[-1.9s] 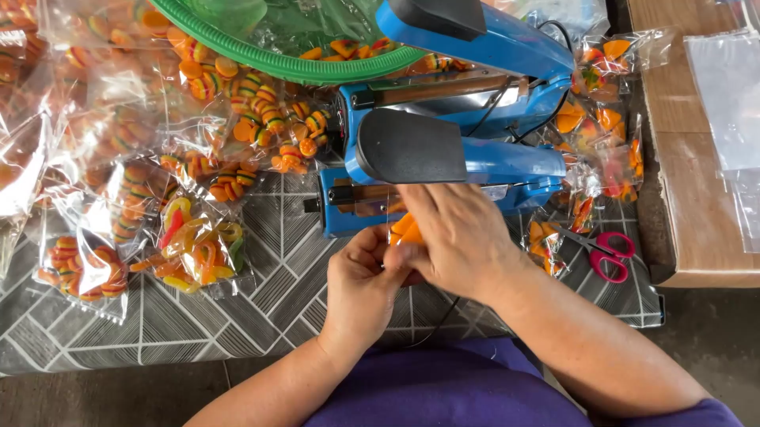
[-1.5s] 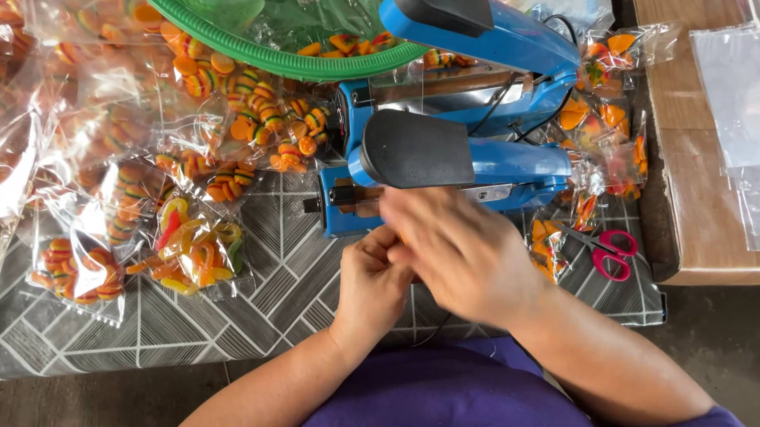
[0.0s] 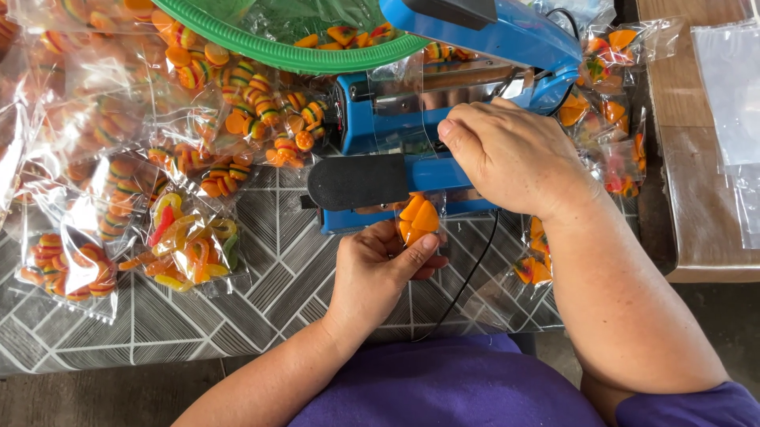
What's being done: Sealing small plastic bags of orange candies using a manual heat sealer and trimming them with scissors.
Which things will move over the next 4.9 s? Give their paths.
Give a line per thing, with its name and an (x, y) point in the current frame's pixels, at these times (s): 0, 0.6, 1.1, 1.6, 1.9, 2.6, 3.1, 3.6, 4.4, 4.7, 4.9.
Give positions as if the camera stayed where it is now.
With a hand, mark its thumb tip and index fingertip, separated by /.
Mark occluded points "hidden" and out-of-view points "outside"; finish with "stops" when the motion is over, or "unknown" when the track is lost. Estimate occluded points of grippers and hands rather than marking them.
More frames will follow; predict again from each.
blue heat sealer with black-tipped lever: (430, 180) (429, 180) (428, 180) (434, 183) (447, 176) (459, 171) stops
left hand: (432, 237)/(434, 229) (433, 238)/(434, 227) (434, 240)/(436, 227) (441, 243)/(430, 233) (435, 233)/(432, 232) (430, 239)/(429, 237) (423, 234)/(433, 236) (430, 217)/(437, 228) (369, 170)/(370, 160) (400, 162)/(400, 158) (419, 205)/(426, 205)
right hand: (449, 124)/(455, 147) (449, 122)/(454, 143) (447, 122)/(452, 145) (450, 120)/(456, 151) (514, 114)/(486, 121) (435, 240)/(404, 177) (445, 234)/(416, 175) (467, 223)/(450, 221) (443, 219)/(425, 232) (443, 219)/(426, 232) (437, 226)/(420, 234)

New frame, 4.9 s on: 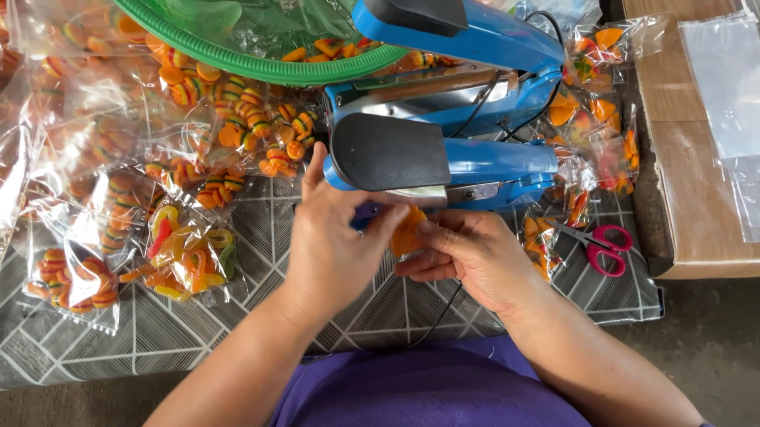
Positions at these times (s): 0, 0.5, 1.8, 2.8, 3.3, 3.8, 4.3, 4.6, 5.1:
blue heat sealer with black-tipped lever: (441, 173) (441, 173) (417, 184) (451, 149) (448, 148) (430, 172) (446, 175) stops
clear plastic sleeve with orange candies: (408, 225) (405, 265) (416, 237) (423, 223) (426, 224) (426, 222) (430, 232) (423, 231) (434, 237)
left hand: (400, 204)/(405, 205) (389, 223)/(388, 215) (423, 264)/(415, 233) (428, 266)/(434, 230) (426, 255)/(427, 226) (426, 251)/(423, 219) (429, 270)/(427, 247) (424, 269)/(417, 263) (433, 273)/(416, 265)
right hand: (421, 225)/(406, 234) (404, 301)/(392, 299) (428, 97)/(443, 154) (463, 88)/(467, 124) (459, 88)/(460, 116) (461, 84)/(464, 126) (472, 233)/(446, 182) (446, 231)/(406, 181) (493, 229)/(471, 201)

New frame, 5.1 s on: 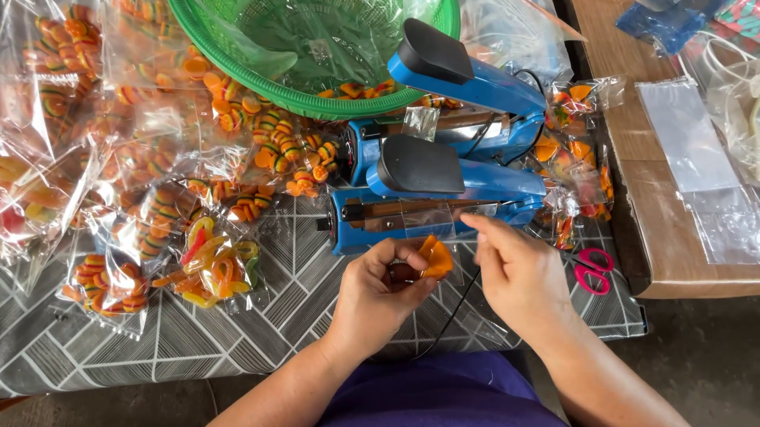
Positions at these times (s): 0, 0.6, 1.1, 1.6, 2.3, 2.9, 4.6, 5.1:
clear plastic sleeve with orange candies: (435, 247) (433, 246) (438, 245) (428, 269) (445, 283) (450, 252) hidden (452, 248)
bunch of orange triangular gummy candies: hidden hidden hidden hidden hidden hidden (362, 33) (494, 222)
left hand: (434, 280)/(420, 271) (425, 263)/(426, 217) (431, 269)/(436, 215) (418, 241)/(361, 186) (444, 270)/(441, 266) (418, 253)/(434, 247) unknown
right hand: (485, 241)/(466, 217) (444, 234)/(425, 240) (449, 227)/(432, 229) (441, 279)/(440, 241) (448, 256)/(482, 264) (634, 148)/(646, 137) (369, 42)/(348, 25) (493, 230)/(489, 203)

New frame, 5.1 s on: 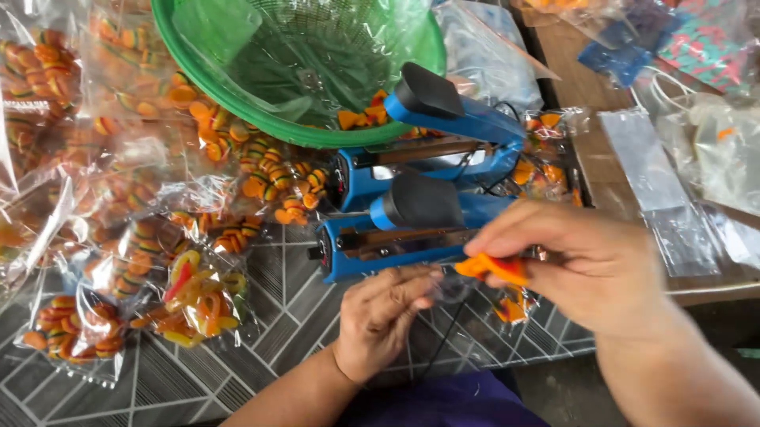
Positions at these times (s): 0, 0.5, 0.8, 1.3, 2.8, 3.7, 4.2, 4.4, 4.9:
clear plastic sleeve with orange candies: (449, 288) (443, 291) (435, 290) (439, 296) (451, 292) (414, 285) (409, 294) stops
bunch of orange triangular gummy candies: (493, 268) (458, 280) (445, 285) (446, 291) (443, 311) (410, 268) (408, 264) (408, 266) (414, 268)
left hand: (426, 302)/(437, 281) (434, 300)/(440, 282) (430, 298)/(434, 273) (451, 309)/(441, 263) (459, 329)/(452, 301) (434, 284)/(427, 283) (419, 291)/(417, 292) (420, 286)/(422, 283) (438, 286)/(428, 278)
right hand: (492, 274)/(488, 251) (477, 276)/(456, 256) (458, 286)/(458, 281) (457, 299)/(464, 289) (484, 288)/(507, 221) (456, 260)/(452, 255) (403, 303)/(397, 229) (523, 263)/(500, 261) (423, 166)/(427, 216)

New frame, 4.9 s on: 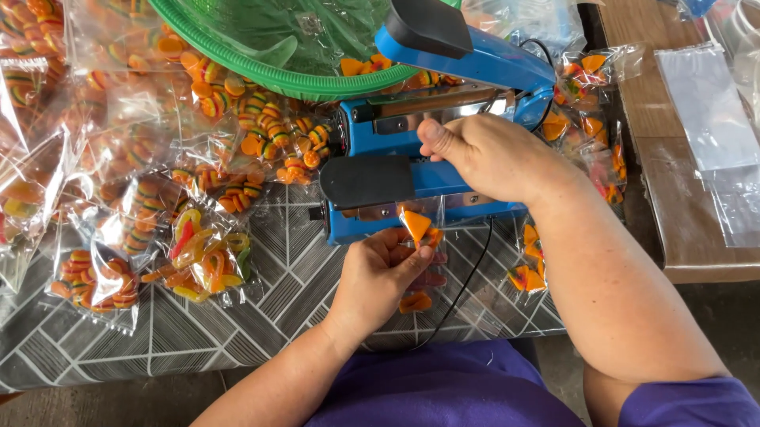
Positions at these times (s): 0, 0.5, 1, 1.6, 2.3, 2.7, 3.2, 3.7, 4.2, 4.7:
blue heat sealer with black-tipped lever: (430, 190) (424, 191) (421, 193) (423, 192) (421, 191) (430, 190) (443, 181) stops
left hand: (443, 247)/(435, 238) (444, 257)/(430, 238) (445, 260)/(432, 238) (443, 261)/(430, 240) (440, 265)/(428, 241) (439, 252)/(433, 242) (439, 258)/(432, 238) (430, 262)/(425, 246) (449, 260)/(425, 214) (441, 255)/(422, 191)
right hand: (424, 109)/(436, 170) (415, 124)/(430, 170) (412, 125)/(428, 165) (415, 125)/(426, 154) (423, 126)/(431, 157) (449, 115)/(448, 153) (455, 247)/(434, 189) (452, 243)/(420, 194) (471, 235)/(458, 225) (448, 239)/(431, 236)

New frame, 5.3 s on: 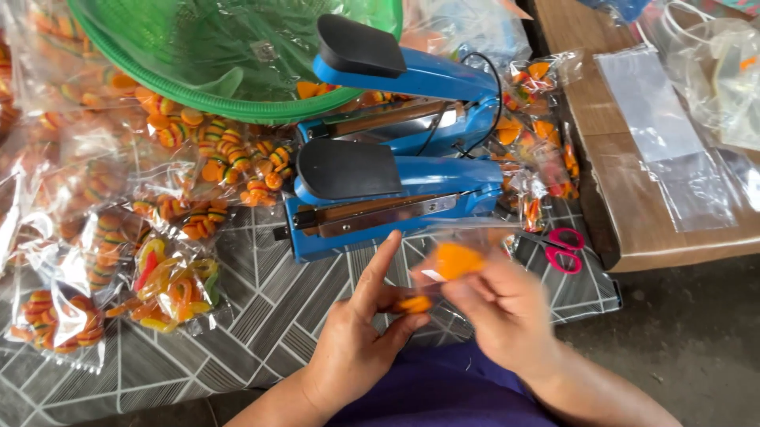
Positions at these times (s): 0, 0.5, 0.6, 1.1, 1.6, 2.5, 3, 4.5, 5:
clear plastic sleeve with orange candies: (439, 279) (447, 289) (444, 296) (485, 262) (550, 234) (582, 237) (593, 248) hidden hidden
bunch of orange triangular gummy candies: (455, 262) (440, 261) (433, 256) (492, 212) (581, 184) (622, 196) (633, 208) hidden hidden
pink-handled scissors: (552, 246) (552, 246) (552, 246) (567, 282) (632, 322) (620, 295) (617, 298) (587, 261) (587, 261)
left hand: (425, 320)/(389, 236) (466, 364)/(473, 296) (444, 308)/(471, 283) (479, 293)/(505, 251) (539, 267)/(581, 221) (565, 271)/(616, 230) (574, 281)/(631, 241) (475, 319)/(479, 301) (446, 378)/(449, 300)
right hand: (451, 287)/(433, 261) (460, 287)/(458, 264) (465, 303)/(479, 271) (579, 305)/(574, 264) (636, 344)/(597, 300) (620, 324)/(596, 279) (608, 323)/(588, 286) (474, 332)/(480, 294) (476, 323)/(468, 329)

